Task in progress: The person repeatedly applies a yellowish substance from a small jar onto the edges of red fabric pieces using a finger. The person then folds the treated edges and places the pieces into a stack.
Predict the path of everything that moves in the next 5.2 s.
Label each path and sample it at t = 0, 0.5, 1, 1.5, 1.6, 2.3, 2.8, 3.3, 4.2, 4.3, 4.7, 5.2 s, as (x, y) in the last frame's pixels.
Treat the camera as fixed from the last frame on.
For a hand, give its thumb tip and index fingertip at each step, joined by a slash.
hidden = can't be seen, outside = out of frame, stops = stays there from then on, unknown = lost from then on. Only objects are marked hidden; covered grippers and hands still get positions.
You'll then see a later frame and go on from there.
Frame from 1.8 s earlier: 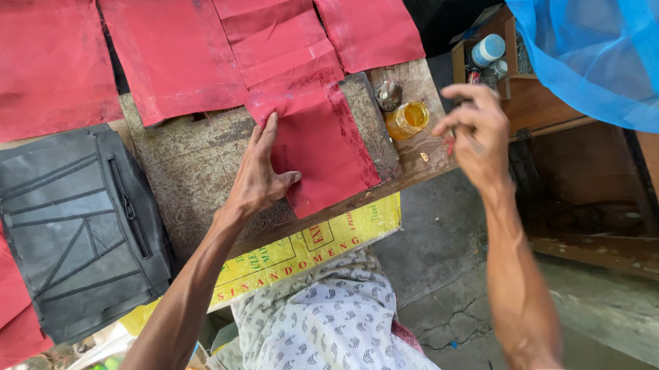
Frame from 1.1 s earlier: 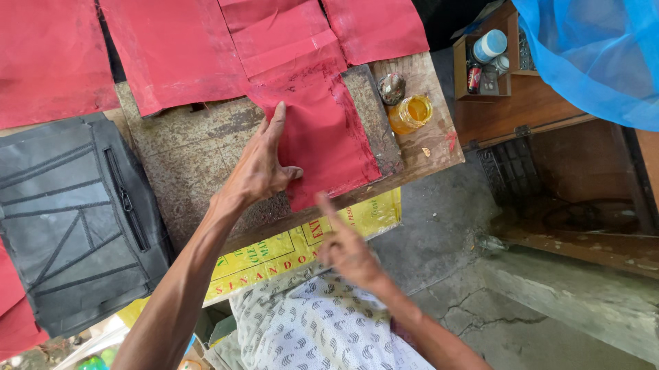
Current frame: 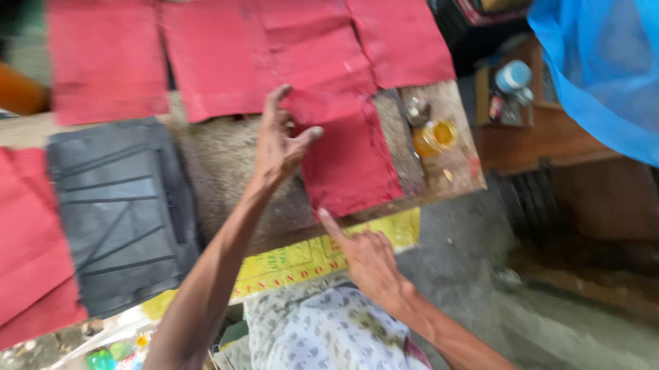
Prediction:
red fabric piece: (345, 152) (330, 176) (378, 186) outside outside outside outside outside outside stops
left hand: (319, 135)/(285, 89) (326, 143)/(310, 88) (345, 181)/(343, 118) outside outside outside outside outside unknown
right hand: (356, 251)/(329, 206) (368, 246)/(346, 224) (473, 133)/(417, 109) outside outside outside outside outside outside outside outside unknown

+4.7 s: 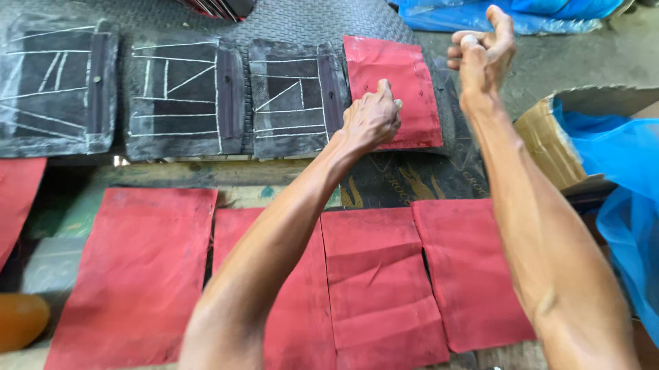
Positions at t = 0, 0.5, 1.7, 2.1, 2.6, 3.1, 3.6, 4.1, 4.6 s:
red fabric piece: outside outside outside outside (311, 349) (347, 345) outside outside (162, 360)
left hand: (399, 103)/(384, 94) (219, 307)/(233, 305) outside outside outside outside outside outside outside

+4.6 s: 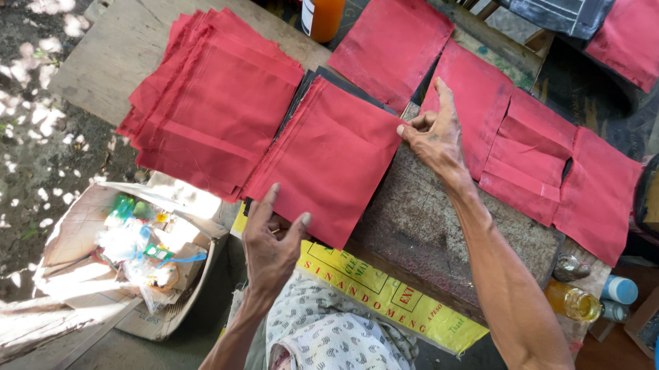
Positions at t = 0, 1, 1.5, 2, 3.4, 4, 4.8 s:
red fabric piece: (327, 160) (330, 155) (331, 153) (331, 156) (515, 285) (545, 317) (549, 322)
left hand: (307, 215)/(278, 182) (258, 178)/(242, 159) (262, 180)/(243, 156) (261, 178)/(243, 151) (449, 279)/(432, 242) (476, 314)/(488, 272) (475, 315)/(491, 273)
right hand: (403, 130)/(441, 80) (411, 128)/(445, 78) (410, 123)/(443, 75) (408, 128)/(439, 81) (545, 338)/(605, 340) (546, 368)/outside outside

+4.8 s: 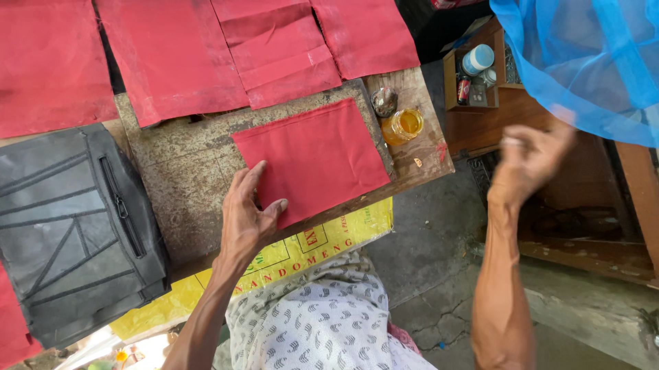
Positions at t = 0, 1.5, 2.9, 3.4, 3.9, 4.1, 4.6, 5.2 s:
red fabric piece: (312, 161) (312, 161) (312, 161) (312, 161) (326, 155) (322, 153) (352, 130) (322, 129)
left hand: (284, 203)/(262, 160) (270, 201)/(254, 142) (265, 184)/(247, 144) (266, 164)/(255, 136) (285, 138)/(293, 137) (292, 124)/(300, 134) (349, 166)/(368, 90) (317, 166)/(283, 109)
right hand: (508, 143)/(525, 125) (385, 229)/(385, 177) (325, 245)/(305, 197) (385, 220)/(374, 173) (308, 248)/(276, 205) (312, 254)/(276, 213) (401, 203)/(422, 167) (411, 166)/(422, 145)

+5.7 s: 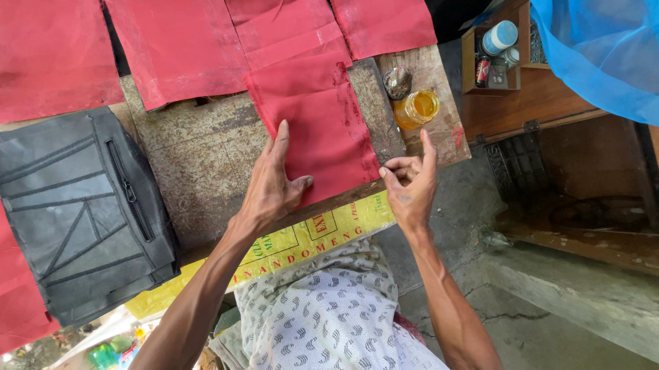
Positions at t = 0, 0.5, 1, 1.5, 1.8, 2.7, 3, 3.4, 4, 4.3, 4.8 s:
red fabric piece: (312, 132) (317, 135) (317, 135) (317, 135) (317, 135) (317, 135) (317, 135) (317, 135) (323, 134) (334, 150) (297, 119)
left hand: (311, 179)/(280, 118) (308, 185)/(284, 121) (303, 189)/(283, 128) (298, 194)/(281, 126) (298, 191)/(280, 123) (287, 160)/(271, 114) (296, 141)/(256, 85) (288, 86)/(246, 26) (290, 88)/(308, 93) (325, 141)/(367, 110) (259, 134)/(222, 80)
right hand: (383, 169)/(424, 132) (443, 146)/(439, 118) (451, 132)/(429, 113) (405, 203)/(397, 170) (374, 232)/(374, 177) (366, 219)/(371, 167) (327, 239)/(299, 190) (403, 221)/(384, 175) (321, 241)/(290, 211) (388, 204)/(409, 167) (390, 155)/(381, 129)

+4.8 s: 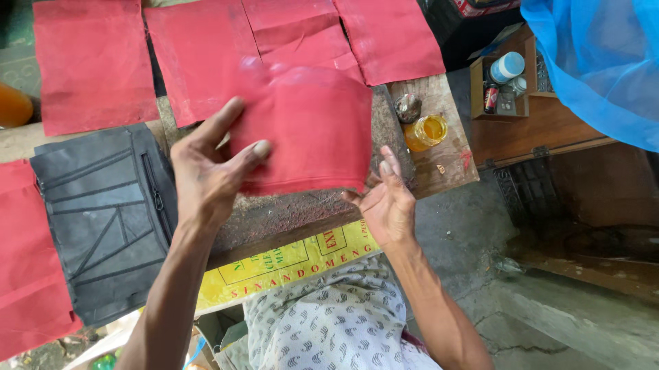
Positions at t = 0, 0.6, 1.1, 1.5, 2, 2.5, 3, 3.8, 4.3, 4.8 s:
red fabric piece: (304, 132) (300, 168) (338, 159) stops
left hand: (270, 145)/(239, 99) (267, 198)/(245, 161) (299, 204)/(277, 155) (300, 210)/(279, 160) (302, 216)/(281, 156) (299, 216)/(278, 158) (300, 213)/(274, 152) (271, 189)/(259, 144) (265, 180)/(248, 140) (272, 162)/(247, 127)
right hand: (392, 167)/(385, 144) (371, 188)/(401, 150) (400, 183)/(444, 151) (447, 171)/(479, 147) (447, 157)/(427, 135) (454, 168)/(436, 153) (395, 235)/(396, 182) (395, 223)/(398, 171) (337, 252)/(313, 201) (350, 244)/(327, 193)

